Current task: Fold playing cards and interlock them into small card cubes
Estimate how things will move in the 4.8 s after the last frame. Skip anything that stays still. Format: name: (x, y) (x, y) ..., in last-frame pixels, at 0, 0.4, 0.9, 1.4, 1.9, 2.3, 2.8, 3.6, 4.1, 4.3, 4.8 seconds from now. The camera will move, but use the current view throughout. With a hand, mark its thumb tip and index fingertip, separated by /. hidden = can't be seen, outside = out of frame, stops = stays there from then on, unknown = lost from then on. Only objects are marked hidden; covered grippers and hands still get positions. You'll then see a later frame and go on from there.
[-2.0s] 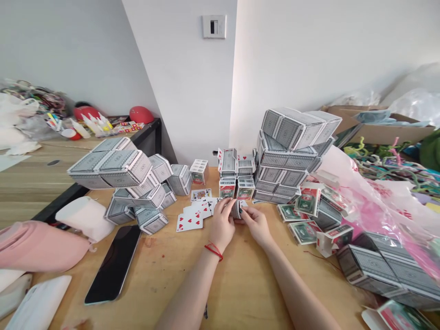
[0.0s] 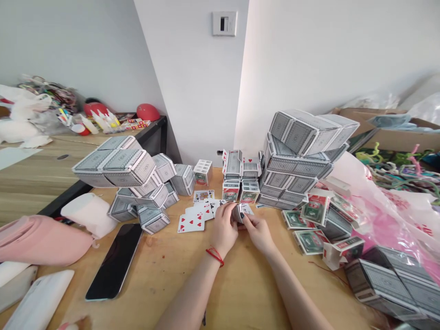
folded grey-backed playing card: (237, 214) (238, 215) (239, 215) (241, 216) (243, 217) (244, 217) (243, 215) (241, 223) (240, 225) (241, 219) (244, 227)
left hand: (231, 221)/(237, 205) (232, 223)/(239, 205) (232, 222)/(239, 206) (233, 225)/(242, 207) (236, 225)/(245, 209) (236, 225)/(245, 207) (234, 222)/(242, 205) (238, 215)/(237, 212) (240, 213)/(238, 225) (237, 213)/(237, 223) (241, 216)/(240, 232)
right hand: (242, 217)/(235, 219) (243, 217)/(237, 219) (243, 217)/(238, 219) (246, 218)/(242, 225) (249, 217)/(245, 216) (250, 217)/(245, 217) (244, 223)/(242, 211) (246, 219)/(245, 217) (244, 219)/(242, 222) (248, 216)/(244, 219) (248, 216)/(248, 234)

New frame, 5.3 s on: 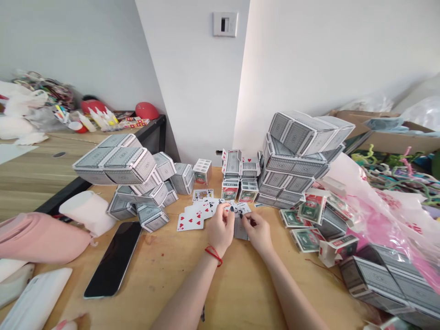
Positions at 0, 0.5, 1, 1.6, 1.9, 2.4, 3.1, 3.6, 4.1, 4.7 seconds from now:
folded grey-backed playing card: (240, 229) (236, 240) stops
red hearts playing card: (190, 221) (187, 222) (201, 220) (231, 216) (237, 215) (236, 215) (227, 221) (228, 221) (236, 218) (240, 219)
red hearts playing card: (197, 210) (197, 210) (209, 220) (218, 229) (221, 237) (219, 235) (209, 223) (207, 224) stops
left hand: (231, 212)/(230, 207) (194, 205)/(196, 201) (203, 202)/(203, 200) (210, 205)/(212, 204) (219, 210)/(218, 212) (214, 205)/(214, 214) (192, 200)/(200, 208) (212, 206)/(215, 208) (230, 215)/(226, 219) (232, 216)/(229, 221)
right hand: (244, 217)/(243, 222) (245, 216)/(243, 218) (243, 217)/(241, 220) (243, 217)/(243, 221) (251, 212)/(251, 219) (250, 211)/(248, 215) (238, 221)/(237, 219) (236, 221)/(234, 223) (244, 216)/(241, 217) (248, 215)/(244, 216)

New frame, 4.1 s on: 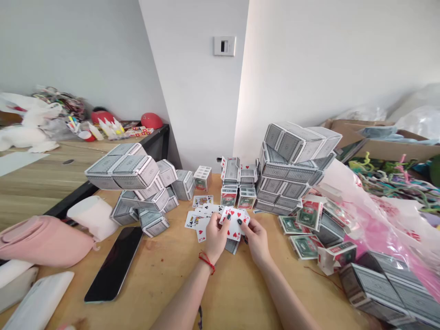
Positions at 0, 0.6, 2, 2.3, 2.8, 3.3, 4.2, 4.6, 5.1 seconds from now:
left hand: (229, 220)/(225, 225) (231, 222)/(228, 227) (231, 220)/(228, 231) (231, 220)/(226, 231) (230, 219)/(228, 229) (228, 220)/(230, 225) (236, 227)/(238, 223) (237, 226)/(237, 226) (236, 223)/(233, 231)

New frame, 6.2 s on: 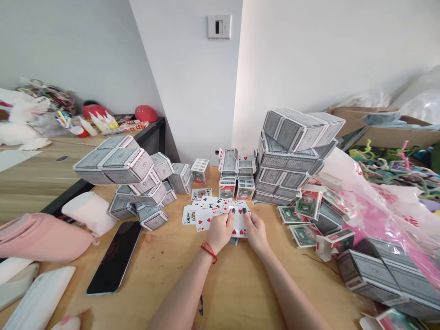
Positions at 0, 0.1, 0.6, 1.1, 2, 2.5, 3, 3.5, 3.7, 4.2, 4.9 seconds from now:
red hearts playing card: (239, 221) (239, 220) (241, 216) (241, 216) (240, 213) (244, 213) (247, 215) (234, 208) (235, 209) (238, 209) (239, 211)
left hand: (234, 213)/(229, 230) (233, 213)/(228, 228) (237, 216)/(231, 227) (237, 218)/(230, 228) (235, 217)/(234, 226) (237, 220)/(239, 226) (240, 223)/(241, 229) (229, 214)/(229, 222) (230, 215)/(229, 224) (233, 218)/(232, 226) (235, 221)/(236, 228)
right hand: (244, 212)/(246, 225) (248, 211)/(248, 224) (249, 210)/(245, 216) (248, 209)/(245, 215) (247, 216)/(243, 213) (250, 214)/(248, 205) (254, 212)/(250, 214) (243, 214)/(240, 210) (244, 213)/(241, 212) (246, 215)/(244, 208) (248, 213)/(244, 209)

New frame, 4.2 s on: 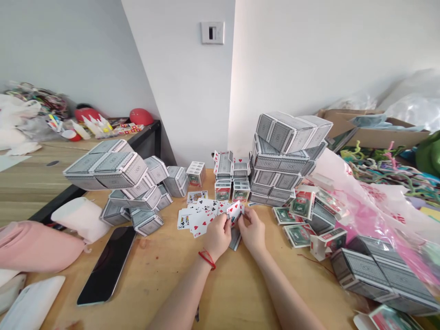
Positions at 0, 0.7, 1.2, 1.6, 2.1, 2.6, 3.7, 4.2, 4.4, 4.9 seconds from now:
red hearts playing card: (234, 212) (235, 213) (234, 213) (234, 215) (232, 217) (227, 219) (222, 220) (221, 220) (220, 222) (222, 224)
left hand: (229, 221)/(228, 229) (231, 223)/(232, 230) (230, 218)/(225, 227) (230, 219)/(224, 227) (228, 220)/(222, 229) (227, 216)/(228, 216) (233, 222)/(233, 216) (231, 219)/(232, 222) (229, 217)/(231, 221) (231, 215)/(231, 212)
right hand: (242, 217)/(239, 210) (244, 215)/(240, 211) (247, 209)/(236, 213) (241, 212)/(233, 213) (237, 215)/(232, 218) (234, 218)/(230, 225) (225, 225)/(224, 235) (225, 227)/(219, 231) (224, 227)/(220, 235) (228, 222)/(226, 230)

